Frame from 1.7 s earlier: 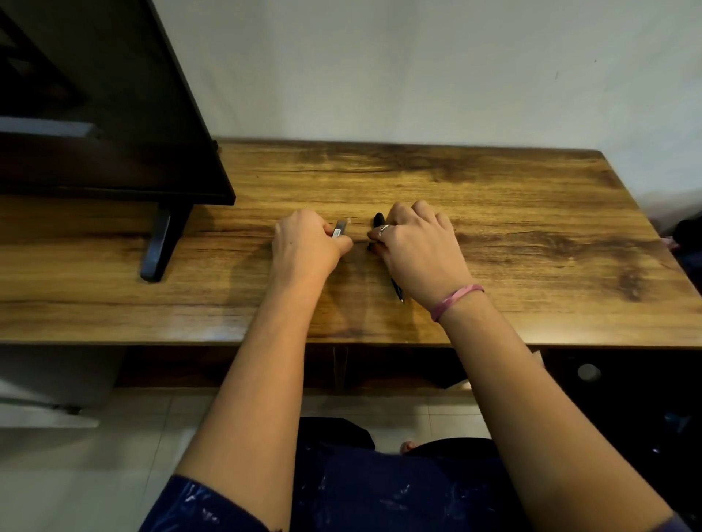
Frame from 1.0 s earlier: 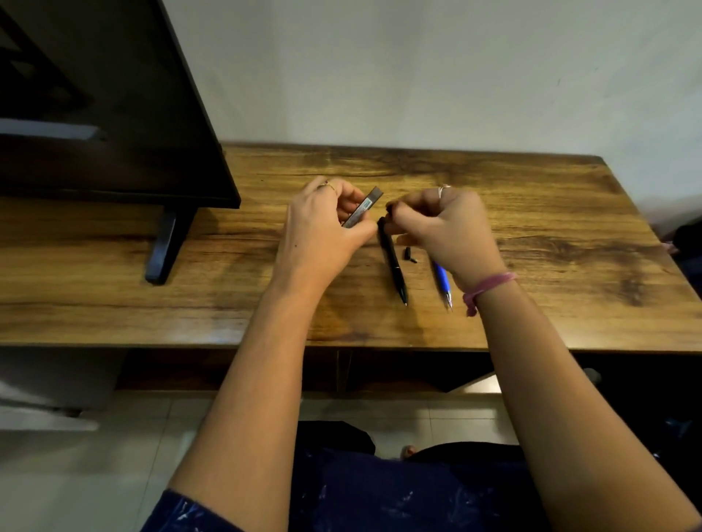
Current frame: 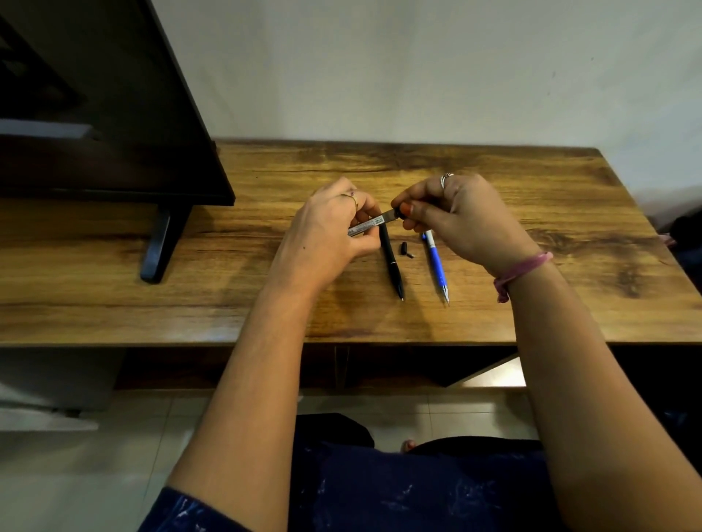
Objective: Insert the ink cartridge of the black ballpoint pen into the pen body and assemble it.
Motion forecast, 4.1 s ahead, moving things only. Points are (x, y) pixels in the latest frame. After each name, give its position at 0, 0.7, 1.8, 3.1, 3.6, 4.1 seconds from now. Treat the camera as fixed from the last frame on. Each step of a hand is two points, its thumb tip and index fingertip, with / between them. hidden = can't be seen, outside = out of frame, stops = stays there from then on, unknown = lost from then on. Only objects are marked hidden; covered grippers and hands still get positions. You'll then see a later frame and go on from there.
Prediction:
black pen: (392, 259) (392, 259) (391, 256) (429, 182) stops
tiny pen end plug: (410, 256) (410, 256) hidden (478, 116) stops
small dark refill case lid: (398, 212) (370, 212) hidden hidden hidden hidden
left hand: (380, 226)/(380, 211) (368, 235)/(367, 228) (391, 229)/(379, 238) (420, 202)/(420, 181) (415, 200)/(416, 177) (414, 200)/(414, 178)
right hand: (407, 204)/(391, 201) (420, 198)/(410, 193) (433, 215)/(435, 217) (484, 117)/(474, 107) stops

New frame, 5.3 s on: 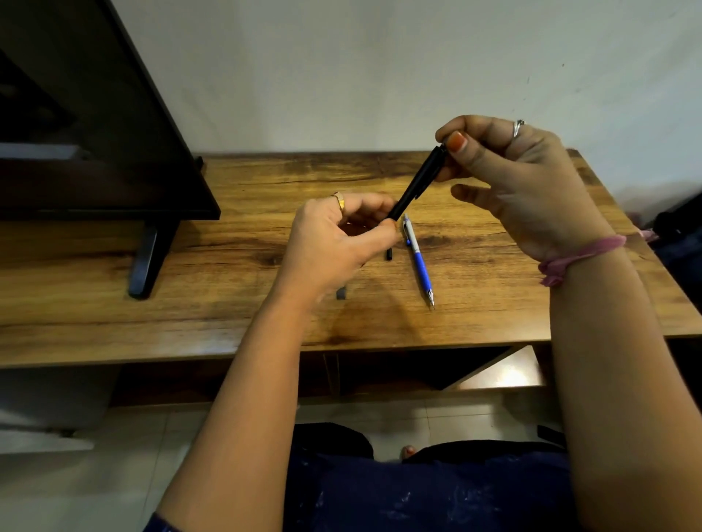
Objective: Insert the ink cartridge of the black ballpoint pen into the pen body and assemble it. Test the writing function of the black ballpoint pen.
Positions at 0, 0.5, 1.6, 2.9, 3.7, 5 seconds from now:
black pen: (404, 203) (404, 204) (385, 203) (396, 203) (390, 203) (478, 151)
small black pen push-button cap: (388, 255) (388, 255) (388, 255) (429, 124) (418, 129) (543, 90)
left hand: (392, 223)/(399, 201) (397, 225)/(406, 206) (381, 224)/(384, 207) (392, 228)/(396, 207) (386, 224)/(390, 205) (269, 183)/(275, 181)
right hand: (449, 142)/(437, 136) (449, 141)/(439, 131) (441, 158)/(431, 148) (442, 125)/(432, 114) (422, 134)/(414, 129) (522, 99)/(468, 99)

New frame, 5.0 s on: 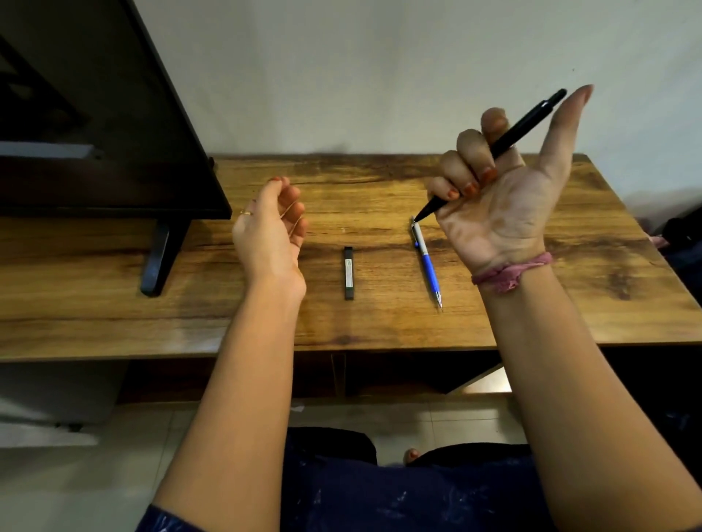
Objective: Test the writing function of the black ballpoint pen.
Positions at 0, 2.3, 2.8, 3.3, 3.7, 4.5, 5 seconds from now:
black pen: (491, 155) hidden hidden (492, 158) (452, 162) (407, 237) (400, 258)
small black pen push-button cap: (558, 95) hidden hidden (560, 100) (493, 101) (406, 187) (393, 214)
left hand: (283, 184)/(288, 182) (280, 188)/(286, 185) (281, 189)/(286, 185) (284, 190)/(288, 187) (287, 190)/(293, 187) (296, 195)/(302, 193) (296, 196)/(303, 194)

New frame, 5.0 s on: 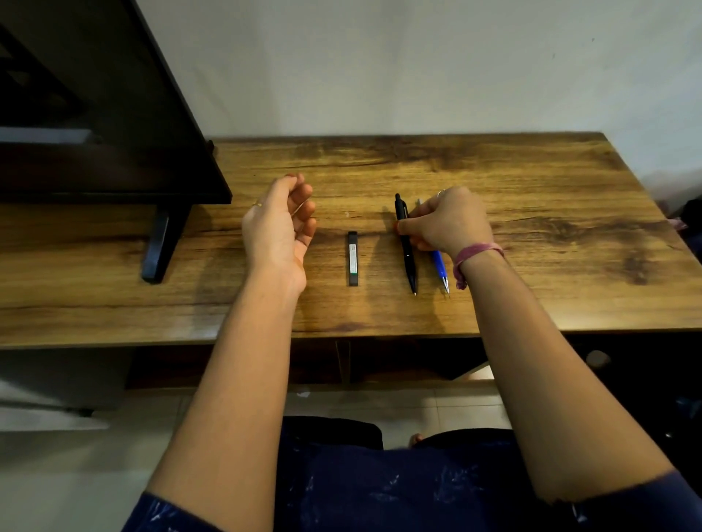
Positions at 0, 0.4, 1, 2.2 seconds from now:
slim grey refill case: (353, 259) (353, 259) (353, 259) (384, 255)
small dark refill case lid: (352, 235) (352, 235) (352, 235) (382, 232)
left hand: (297, 179)/(304, 176) (298, 179)/(301, 178) (313, 192)/(319, 194) (392, 254)/(384, 252)
right hand: (394, 223)/(405, 221) (394, 224)/(403, 223) (402, 215)/(409, 220) (453, 210)/(457, 213)

